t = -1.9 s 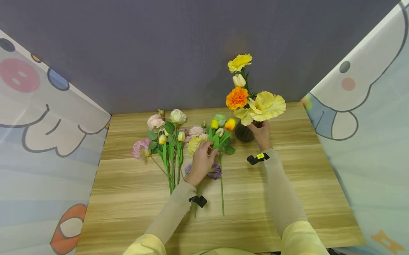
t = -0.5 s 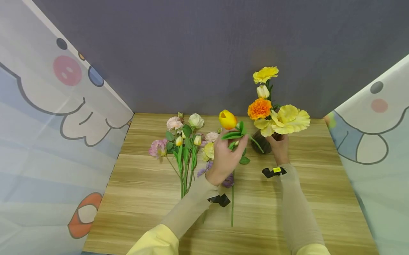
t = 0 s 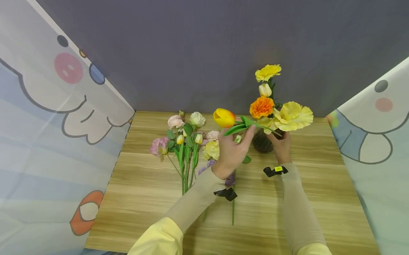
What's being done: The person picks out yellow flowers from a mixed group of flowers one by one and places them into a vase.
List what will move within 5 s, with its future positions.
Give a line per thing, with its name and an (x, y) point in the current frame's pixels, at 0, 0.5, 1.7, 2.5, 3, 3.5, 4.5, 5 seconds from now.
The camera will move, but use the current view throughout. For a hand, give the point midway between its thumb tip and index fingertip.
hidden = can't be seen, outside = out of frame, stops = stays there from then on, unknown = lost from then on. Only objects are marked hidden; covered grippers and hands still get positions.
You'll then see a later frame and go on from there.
orange-yellow tulip: (231, 120) (243, 116) (248, 116) (258, 114) stops
left hand: (254, 125) (259, 122) (263, 121) (260, 129) (248, 147) (235, 154) (227, 159) (224, 159)

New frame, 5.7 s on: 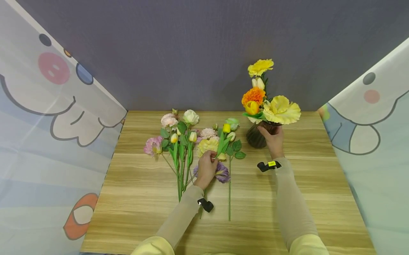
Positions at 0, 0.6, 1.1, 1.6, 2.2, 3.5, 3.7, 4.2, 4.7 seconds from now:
bright yellow tulip: (224, 137) (224, 136) (228, 125) (228, 117) (208, 120) (242, 101) (246, 97) (256, 103) (256, 103)
left hand: (218, 158) (216, 156) (220, 148) (225, 141) (235, 126) (261, 115) (261, 117) (249, 132) (224, 153)

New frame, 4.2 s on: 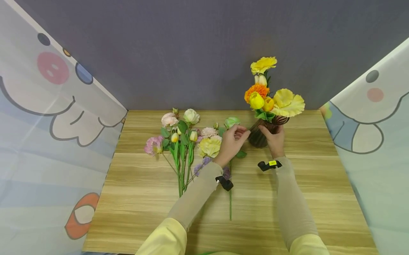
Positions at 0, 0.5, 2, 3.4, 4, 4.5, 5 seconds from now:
cream rose with pink center: (190, 121) (190, 121) (190, 121) (189, 123) (187, 120) (187, 115) (188, 108)
left hand: (250, 131) (225, 152) (183, 165) (182, 165) (181, 164) (181, 161) (183, 155)

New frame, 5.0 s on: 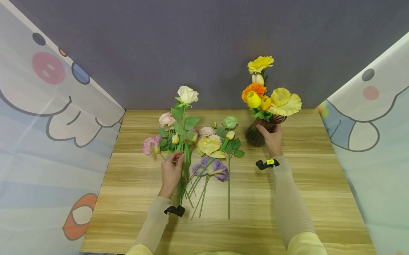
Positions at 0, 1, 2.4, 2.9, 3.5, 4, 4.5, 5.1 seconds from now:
cream rose with pink center: (185, 108) (192, 72) (230, 80) (246, 74) (222, 96) (210, 99) (209, 98) (225, 101)
left hand: (181, 155) (203, 131) (260, 109) (265, 107) (265, 118) (266, 110) (265, 110) (267, 114)

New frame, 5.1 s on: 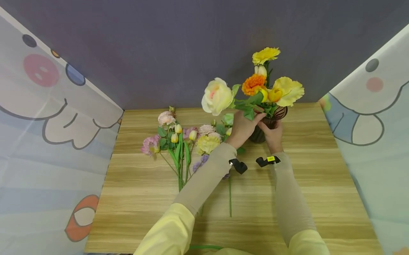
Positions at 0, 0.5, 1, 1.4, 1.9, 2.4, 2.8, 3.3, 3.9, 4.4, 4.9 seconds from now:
cream rose with pink center: (223, 98) (229, 98) (235, 97) (236, 97) (236, 101) (243, 101) (242, 98) stops

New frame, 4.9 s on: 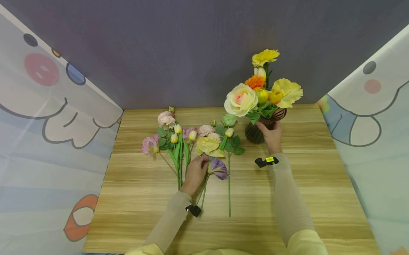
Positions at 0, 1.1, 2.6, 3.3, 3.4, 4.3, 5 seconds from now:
pale cream tulip: (227, 136) (225, 134) (210, 141) (206, 115) (215, 107) (243, 95) (251, 103)
left hand: (208, 164) (210, 165) (236, 144) (251, 112) (254, 111) (264, 109) (268, 116)

